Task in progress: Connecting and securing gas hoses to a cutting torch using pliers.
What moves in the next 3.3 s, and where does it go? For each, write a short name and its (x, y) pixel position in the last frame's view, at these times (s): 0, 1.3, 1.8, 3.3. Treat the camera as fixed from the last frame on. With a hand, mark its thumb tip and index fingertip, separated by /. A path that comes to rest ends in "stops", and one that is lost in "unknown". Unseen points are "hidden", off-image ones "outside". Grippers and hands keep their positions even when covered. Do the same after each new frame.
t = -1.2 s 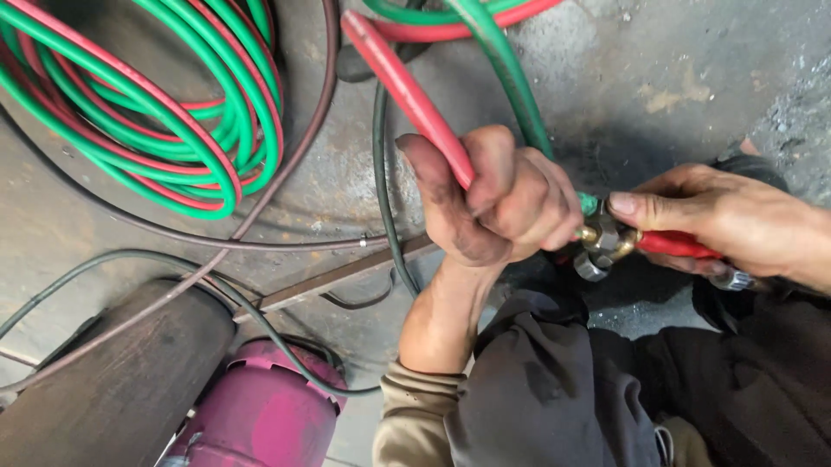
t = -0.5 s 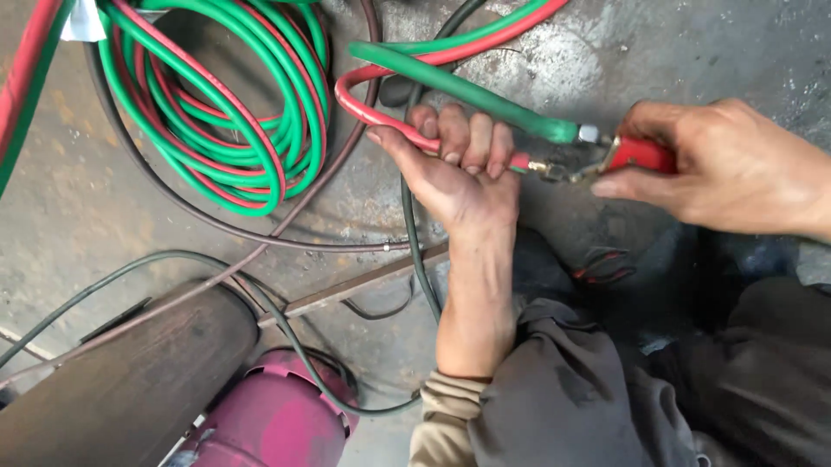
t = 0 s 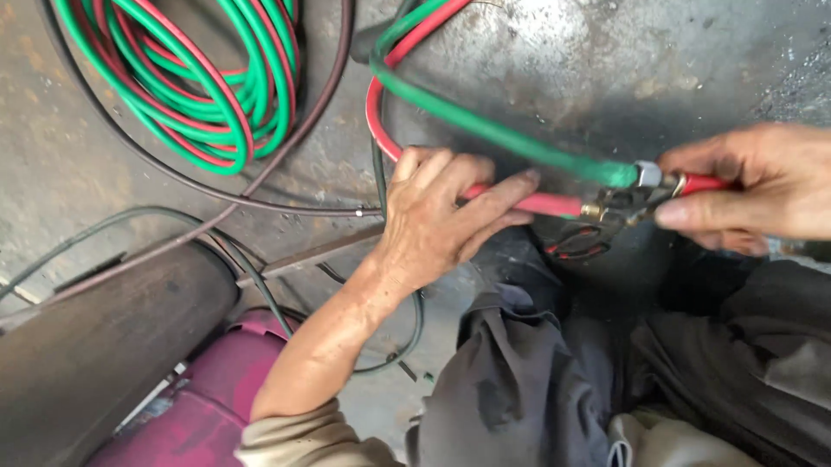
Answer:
red-handled cutting torch: (686, 188) (686, 226) (665, 191) (631, 171)
red gas hose: (387, 145) (484, 162) (419, 186) (542, 138)
green gas hose: (467, 121) (460, 205) (441, 185) (461, 186)
left hand: (525, 223)/(528, 175) (537, 255)/(588, 246) (547, 232)/(550, 186) (536, 194)/(550, 225)
right hand: (658, 214)/(661, 209) (667, 253)/(669, 199) (636, 226)/(645, 189) (623, 193)/(625, 143)

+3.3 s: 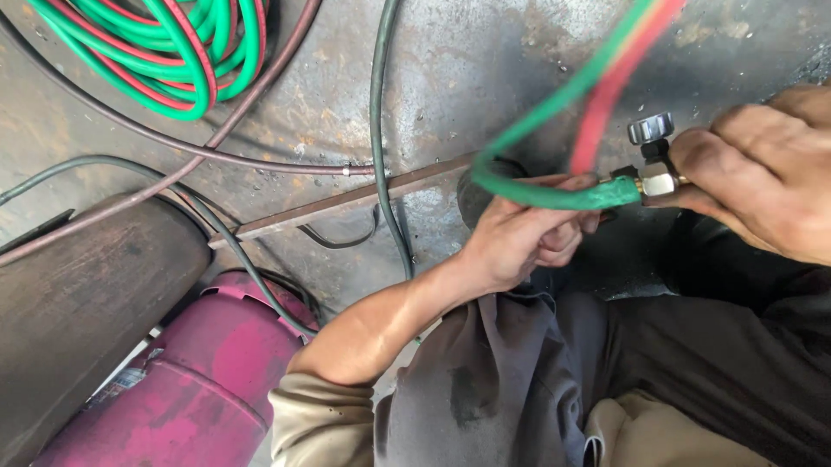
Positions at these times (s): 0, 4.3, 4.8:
red gas hose: (591, 130) (403, 21) (406, 25)
left hand: (577, 191)/(587, 225) (391, 73)/(376, 81) (388, 73)/(374, 81)

